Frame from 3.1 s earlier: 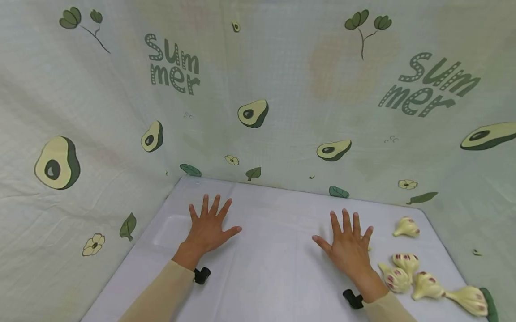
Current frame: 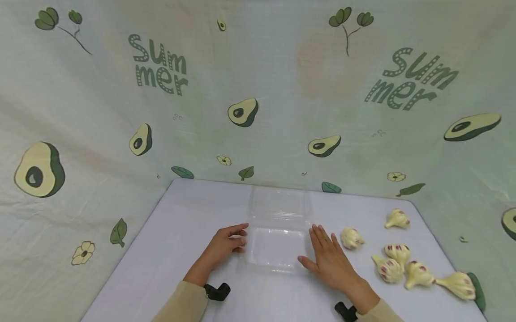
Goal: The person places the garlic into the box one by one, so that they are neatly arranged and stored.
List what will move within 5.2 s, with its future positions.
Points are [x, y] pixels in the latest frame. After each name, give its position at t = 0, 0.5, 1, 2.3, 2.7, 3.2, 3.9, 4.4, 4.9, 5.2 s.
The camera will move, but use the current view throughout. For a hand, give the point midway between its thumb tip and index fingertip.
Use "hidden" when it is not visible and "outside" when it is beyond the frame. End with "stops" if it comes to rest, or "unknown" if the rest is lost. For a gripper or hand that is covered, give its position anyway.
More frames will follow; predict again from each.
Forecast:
garlic bulb: [352, 239] [352, 239] [352, 239] [351, 238] [346, 235] [343, 228] [337, 219] [332, 219] [332, 222] [333, 224]
right hand: [308, 247] [307, 246] [307, 246] [355, 240] [350, 237] [346, 229] [340, 219] [336, 219] [335, 222] [334, 224]

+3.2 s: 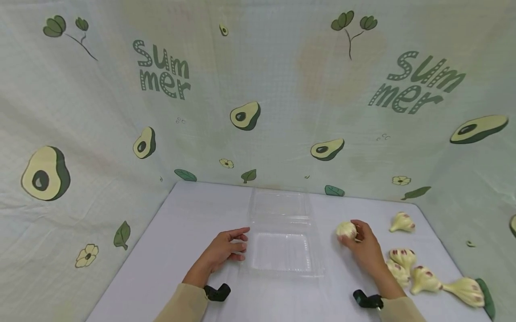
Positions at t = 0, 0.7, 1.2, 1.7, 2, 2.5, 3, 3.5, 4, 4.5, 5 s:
garlic bulb: [347, 232] [340, 222] [336, 223] [335, 225] [336, 228] [338, 228] [336, 228] [331, 227] [322, 226] [302, 223] [284, 227]
right hand: [350, 232] [344, 223] [339, 223] [338, 226] [338, 228] [336, 226] [337, 228] [334, 228] [327, 225] [306, 222] [288, 227]

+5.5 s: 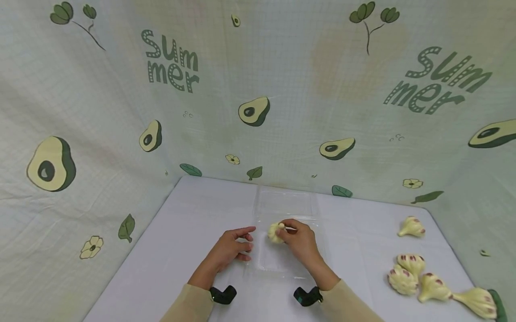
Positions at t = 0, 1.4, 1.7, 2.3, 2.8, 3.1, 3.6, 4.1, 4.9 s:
garlic bulb: [402, 280] [402, 280] [402, 280] [402, 280] [402, 280] [402, 280] [403, 279] [405, 278] [376, 259]
right hand: [279, 231] [269, 234] [269, 234] [273, 231] [291, 227] [323, 224] [390, 238] [412, 272] [385, 263]

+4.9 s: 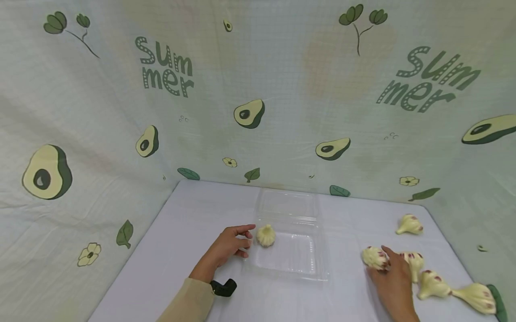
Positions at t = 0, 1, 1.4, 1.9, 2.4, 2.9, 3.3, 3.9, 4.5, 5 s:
garlic bulb: [375, 259] [365, 238] [358, 224] [352, 216] [351, 214] [346, 214] [345, 217] [339, 216] [323, 218] [308, 219]
right hand: [383, 262] [372, 242] [364, 227] [358, 217] [354, 213] [349, 214] [346, 217] [341, 217] [327, 220] [314, 218]

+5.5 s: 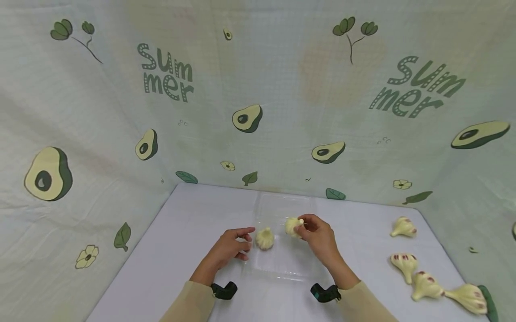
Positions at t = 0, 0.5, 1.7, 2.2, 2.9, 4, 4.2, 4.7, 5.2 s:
garlic bulb: [294, 227] [286, 235] [283, 241] stops
right hand: [298, 226] [291, 233] [287, 241] [284, 240] [284, 239] [289, 241] [292, 237] [338, 232] [401, 247]

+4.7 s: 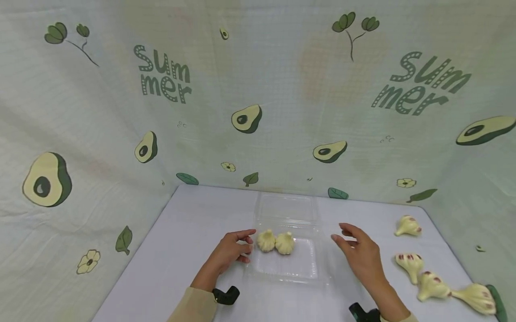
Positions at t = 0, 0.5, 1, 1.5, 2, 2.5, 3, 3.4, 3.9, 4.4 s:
garlic bulb: [410, 264] [410, 264] [410, 264] [410, 262] [409, 260] [411, 251] [393, 236] [375, 228] [361, 224] [353, 225]
right hand: [340, 233] [405, 248] [424, 259] [422, 261] [421, 260] [423, 251] [404, 238] [385, 233] [367, 223] [359, 226]

